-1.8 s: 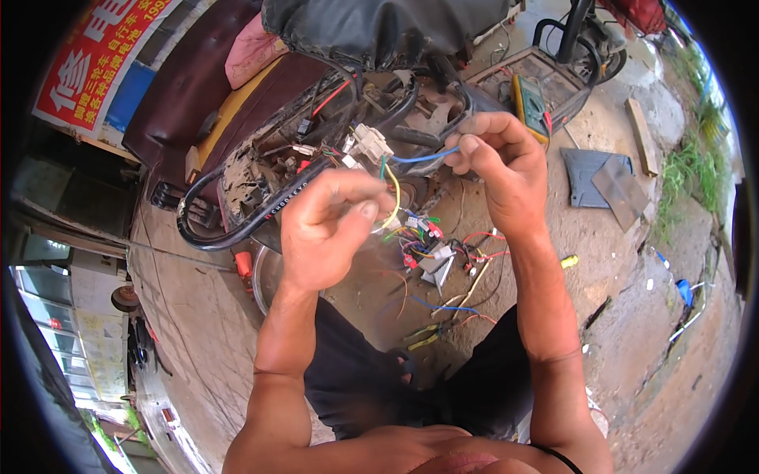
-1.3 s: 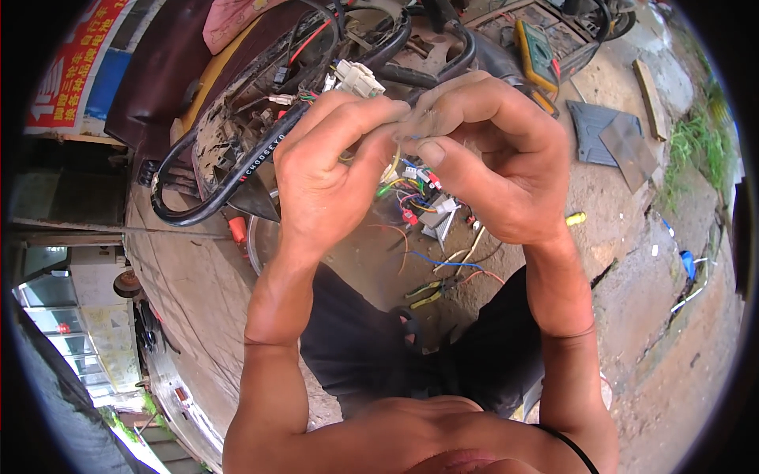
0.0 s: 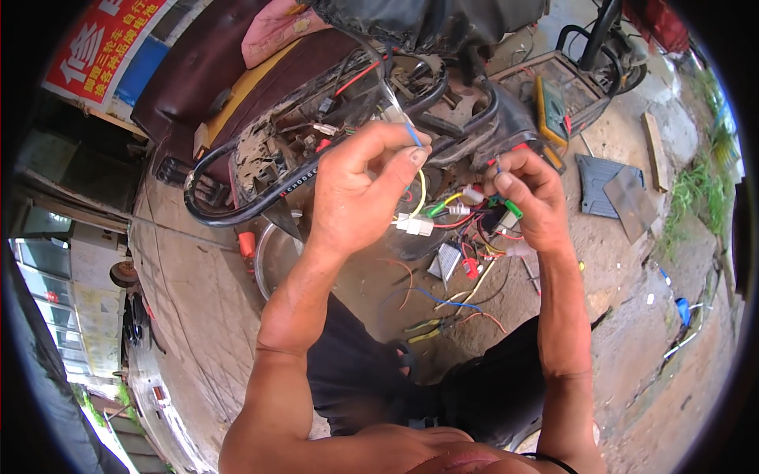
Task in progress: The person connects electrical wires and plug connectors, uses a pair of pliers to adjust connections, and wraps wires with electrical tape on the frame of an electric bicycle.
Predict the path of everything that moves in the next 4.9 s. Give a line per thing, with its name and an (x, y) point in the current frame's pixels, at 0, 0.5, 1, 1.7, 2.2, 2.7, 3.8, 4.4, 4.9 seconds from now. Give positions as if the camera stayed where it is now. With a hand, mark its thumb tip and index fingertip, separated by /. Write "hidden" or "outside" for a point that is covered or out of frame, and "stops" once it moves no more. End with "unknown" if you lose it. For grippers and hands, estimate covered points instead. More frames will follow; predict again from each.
blue wire with white connector: (413, 135) (442, 153) (463, 166) (466, 185) (463, 178) (457, 184) (460, 171) (459, 169) (463, 176)
multicolored wiring harness with plugs: (472, 217) (479, 234) (481, 241) (489, 239) (484, 262) (479, 254) (479, 248) (485, 258) (490, 261)
left hand: (416, 155)/(420, 143) (426, 161)/(438, 149) (444, 168)/(452, 162) (453, 192)/(446, 189) (435, 175)/(459, 165) (437, 182)/(445, 176) (442, 176)/(452, 169) (444, 177)/(463, 158) (445, 179)/(457, 169)
right hand: (496, 181)/(490, 176) (488, 169)/(478, 163) (486, 174)/(480, 168) (479, 194)/(477, 170) (484, 182)/(482, 200) (458, 200)/(470, 180) (472, 183)/(479, 179) (494, 163)/(491, 200) (494, 172)/(487, 202)

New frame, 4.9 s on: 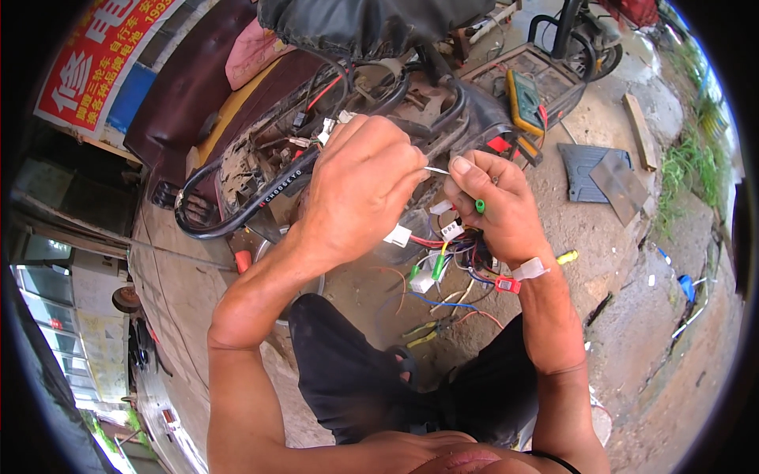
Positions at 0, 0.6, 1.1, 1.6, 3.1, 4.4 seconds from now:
blue wire with white connector: (426, 168) (439, 176) (397, 159) (444, 148) (447, 154) (447, 178)
multicolored wiring harness with plugs: (463, 249) (465, 240) (477, 230) (487, 212) (474, 226) (463, 235)
left hand: (410, 174)/(417, 162) (426, 184)/(432, 173) (434, 220)/(442, 193) (451, 217)/(447, 191) (427, 157)/(438, 144) (426, 179)/(439, 170)
right hand: (456, 161)/(453, 191) (455, 173)/(459, 191) (467, 177)/(475, 189) (490, 149)/(492, 161) (465, 158)/(463, 172) (450, 179)/(446, 160)

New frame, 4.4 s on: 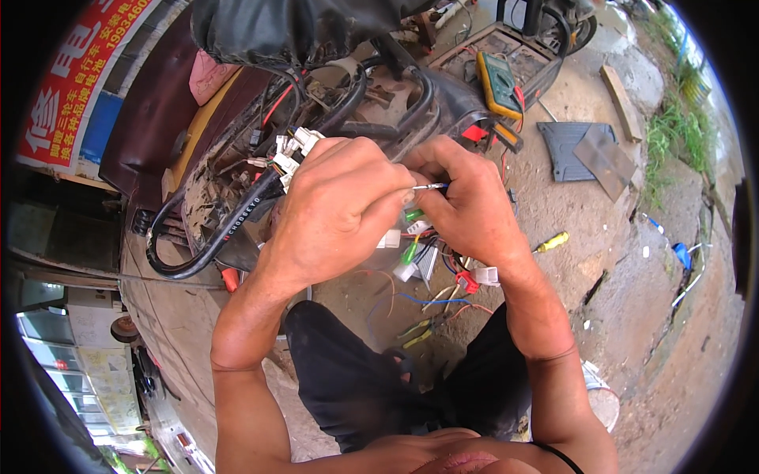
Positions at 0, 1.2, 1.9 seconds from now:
blue wire with white connector: (416, 187) (407, 179) (384, 169)
left hand: (391, 193)/(405, 182) (388, 185)/(392, 175) (363, 179)/(364, 171)
right hand: (420, 187)/(414, 166) (416, 190)/(414, 176) (419, 189)/(424, 182)

